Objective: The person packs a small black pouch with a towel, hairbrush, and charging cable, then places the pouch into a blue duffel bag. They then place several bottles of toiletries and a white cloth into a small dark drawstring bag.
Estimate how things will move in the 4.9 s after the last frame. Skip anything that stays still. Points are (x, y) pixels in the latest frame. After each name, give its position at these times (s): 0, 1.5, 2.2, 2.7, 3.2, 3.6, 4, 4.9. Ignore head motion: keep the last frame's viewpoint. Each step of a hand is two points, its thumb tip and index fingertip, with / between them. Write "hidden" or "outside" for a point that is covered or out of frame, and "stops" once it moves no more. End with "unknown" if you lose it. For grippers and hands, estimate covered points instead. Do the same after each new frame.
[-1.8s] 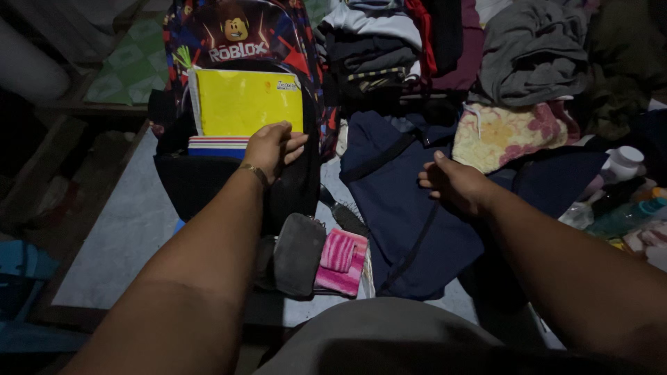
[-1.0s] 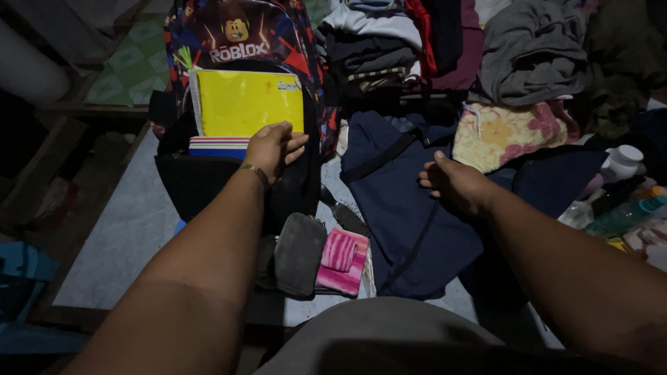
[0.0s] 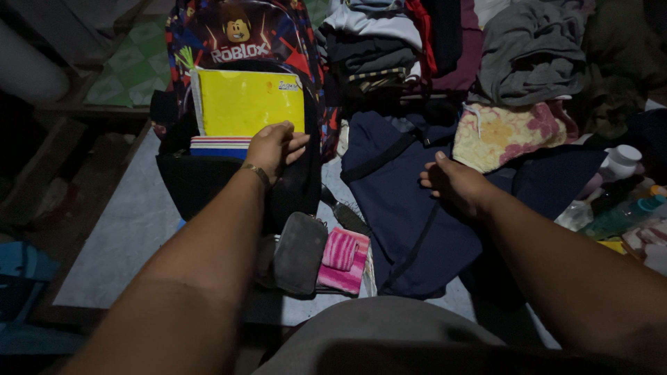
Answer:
small black pouch with gray flap: (301, 255) (301, 255) (300, 265) (327, 260) (339, 260) (339, 259) (339, 258) (332, 260)
pink striped towel: (343, 260) (343, 260) (342, 269) (368, 265) (376, 267) (376, 264) stops
white charger with coiled cable: hidden (269, 273) (263, 277) (287, 270) (298, 266) stops
left hand: (284, 124)/(292, 127) (272, 233)/(271, 242) (267, 256)/(272, 260) (285, 257)/(290, 260) (289, 252)/(279, 246) (287, 249)/(277, 242) (288, 246)/(275, 240) (277, 248)/(278, 255)
right hand: (439, 152)/(426, 167) (375, 219)/(372, 231) (357, 314)/(342, 242) (380, 310)/(359, 238) (384, 308)/(364, 239) (384, 305)/(362, 236) (375, 301)/(359, 235) (353, 287)/(353, 233)

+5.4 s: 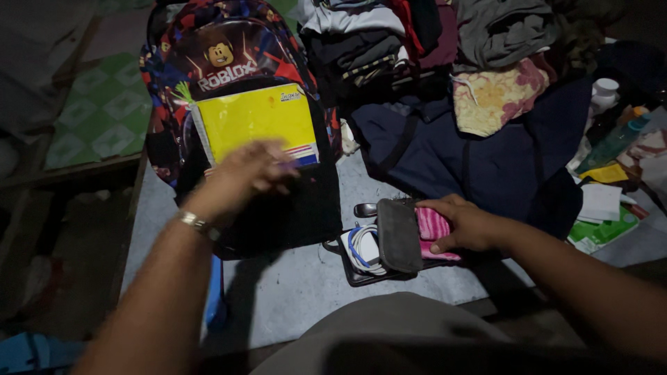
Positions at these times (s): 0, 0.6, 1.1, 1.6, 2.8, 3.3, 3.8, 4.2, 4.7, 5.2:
black organizer holding notebooks: (266, 177) (266, 177) (270, 187) (279, 179) (369, 126) (412, 90) (421, 82) (427, 79) (477, 52) (428, 40)
Roblox backpack: (231, 78) (231, 78) (231, 78) (231, 78) (231, 78) (241, 103) (249, 105) (244, 121) (239, 113) (259, 126)
left hand: (274, 153)/(286, 152) (196, 177)/(204, 174) (192, 219)/(199, 205) (187, 200)/(189, 176) (275, 113)/(277, 112) (224, 49)/(203, 25) (230, 36)/(207, 26) (245, 104)/(254, 89) (276, 137)/(289, 124) (294, 172)/(310, 159)
right hand: (435, 254)/(418, 204) (433, 246)/(422, 204) (386, 175)/(382, 165) (341, 177)/(361, 130) (410, 111)/(424, 71) (450, 76)/(472, 42) (458, 73)/(475, 34) (474, 70)/(509, 37) (510, 59)/(533, 48) (446, 19)/(455, 16)

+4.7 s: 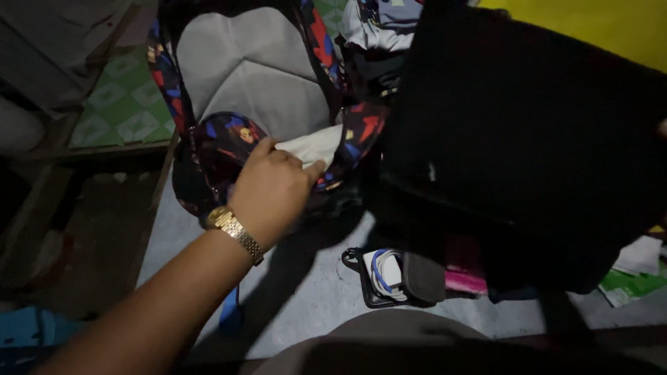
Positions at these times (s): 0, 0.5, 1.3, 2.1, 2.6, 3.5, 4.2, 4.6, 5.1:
black organizer holding notebooks: (532, 94) (477, 79) (304, 155) (307, 172) hidden hidden hidden hidden hidden
Roblox backpack: (266, 130) (283, 152) (286, 201) (302, 223) (306, 160) (213, 131) (139, 138) (156, 141) (149, 119)
left hand: (304, 179)/(319, 165) (320, 229)/(339, 213) (299, 255)/(316, 219) (235, 306)/(247, 262) (203, 214)/(196, 160) (127, 136)/(97, 120) (84, 131)/(39, 114) (164, 155)/(101, 147) (245, 150)/(196, 103)
right hand: (590, 134)/(614, 119) (522, 83)/(527, 71) (355, 134)/(349, 115) (373, 128)/(382, 124) (381, 142)/(369, 131) (314, 127)/(316, 116) (432, 163)/(424, 158) (429, 171)/(422, 165) (447, 192)/(439, 185)

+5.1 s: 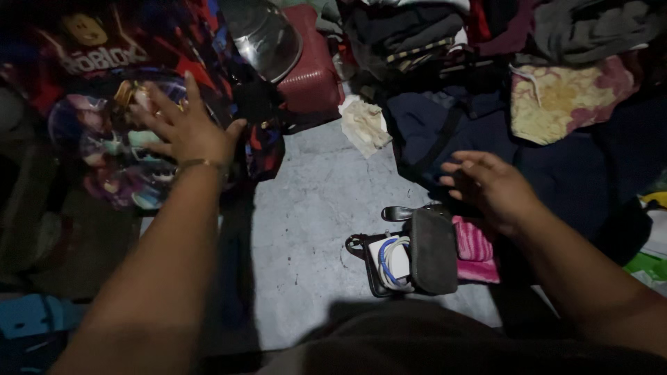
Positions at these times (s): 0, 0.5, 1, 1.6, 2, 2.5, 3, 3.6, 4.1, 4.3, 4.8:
Roblox backpack: (135, 94) (141, 91) (153, 94) stops
navy blue duffel bag: (532, 172) (532, 172) (532, 172) (532, 172) (532, 172) (533, 174) (520, 147) (421, 167) (384, 173) (365, 178) (361, 181)
small black pouch with gray flap: (430, 253) (430, 253) (430, 253) (450, 252) (473, 257) (483, 275) stops
pink striped towel: (475, 250) (475, 250) (475, 250) (504, 251) (519, 217) stops
white charger with coiled cable: (393, 261) (393, 261) (393, 261) (426, 265) (441, 269) (441, 287) stops
left hand: (245, 126)/(187, 74) (265, 147)/(209, 102) (359, 212)/(328, 166) (414, 210)/(418, 213) (422, 212)/(423, 222) (390, 196)/(398, 206) (420, 202)/(434, 225) (419, 229)/(421, 227) (313, 211)/(333, 229) (273, 190)/(291, 219) (430, 194)/(416, 172)
right hand: (466, 163)/(457, 156) (483, 173)/(471, 164) (507, 231)/(506, 213) (507, 258)/(511, 222) (604, 252)/(585, 207) (614, 213)/(598, 198) (637, 137)/(627, 121) (417, 222)/(401, 197) (490, 183)/(493, 159) (444, 212)/(434, 192) (412, 248)/(404, 233)

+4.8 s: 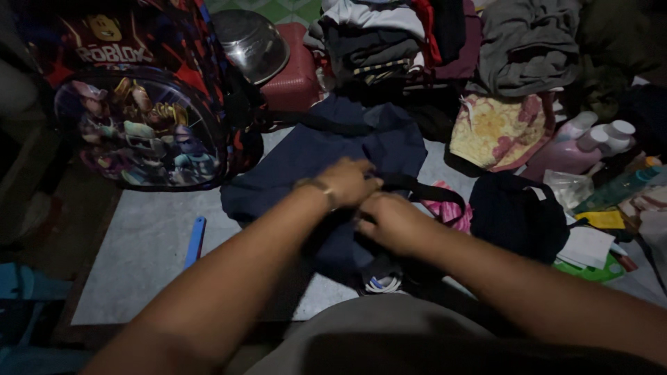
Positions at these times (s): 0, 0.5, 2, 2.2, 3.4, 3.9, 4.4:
navy blue duffel bag: (328, 177) (336, 182) (285, 163) (285, 165) (336, 182) (303, 158) (286, 162)
left hand: (381, 185)/(373, 168) (339, 207)/(365, 198) (160, 157)/(129, 91) (160, 160)/(130, 94) (248, 222)/(229, 223) (155, 192)/(172, 180) (126, 139)/(146, 133)
right hand: (360, 231)/(356, 218) (383, 202)/(373, 195) (396, 168)/(390, 145) (392, 146)/(389, 124) (429, 125)/(436, 136) (448, 117)/(439, 120) (443, 135)/(429, 135)

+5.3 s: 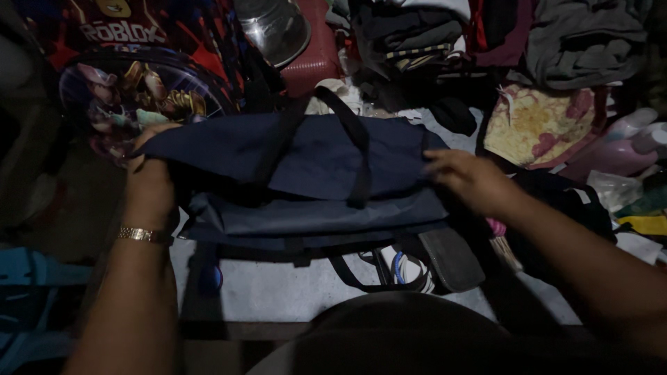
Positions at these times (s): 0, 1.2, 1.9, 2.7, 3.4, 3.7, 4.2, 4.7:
navy blue duffel bag: (307, 182) (337, 188) (377, 130) (355, 143) (371, 127) (390, 113) (382, 120) (380, 124)
left hand: (159, 138)/(177, 132) (269, 151)/(272, 134) outside/(305, 27) (374, 72)/(360, 25) (274, 135)/(258, 133) (273, 113)/(255, 100) (257, 109)/(255, 93) (296, 137)/(301, 112)
right hand: (436, 182)/(432, 172) (446, 148)/(444, 108) (430, 187)/(413, 142) (374, 168)/(377, 174) (476, 81)/(487, 71) (504, 48)/(511, 60) (505, 136)/(522, 107) (503, 116)/(502, 94)

